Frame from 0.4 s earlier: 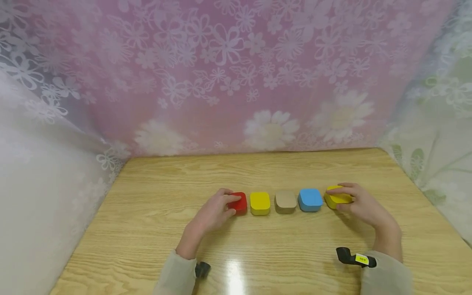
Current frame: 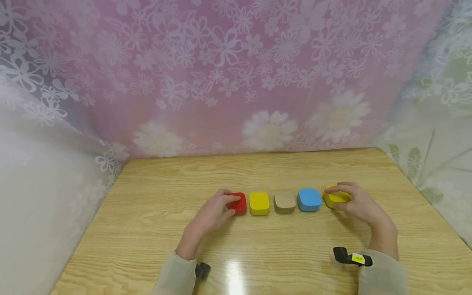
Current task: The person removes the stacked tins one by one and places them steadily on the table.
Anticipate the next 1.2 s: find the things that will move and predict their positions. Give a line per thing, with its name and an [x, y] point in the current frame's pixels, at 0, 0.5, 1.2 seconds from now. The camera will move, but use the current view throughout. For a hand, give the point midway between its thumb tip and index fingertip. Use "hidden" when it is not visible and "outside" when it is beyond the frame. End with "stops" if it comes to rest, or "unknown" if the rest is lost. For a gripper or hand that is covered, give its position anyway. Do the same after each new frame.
right hand: [334, 199] [333, 198] [320, 188]

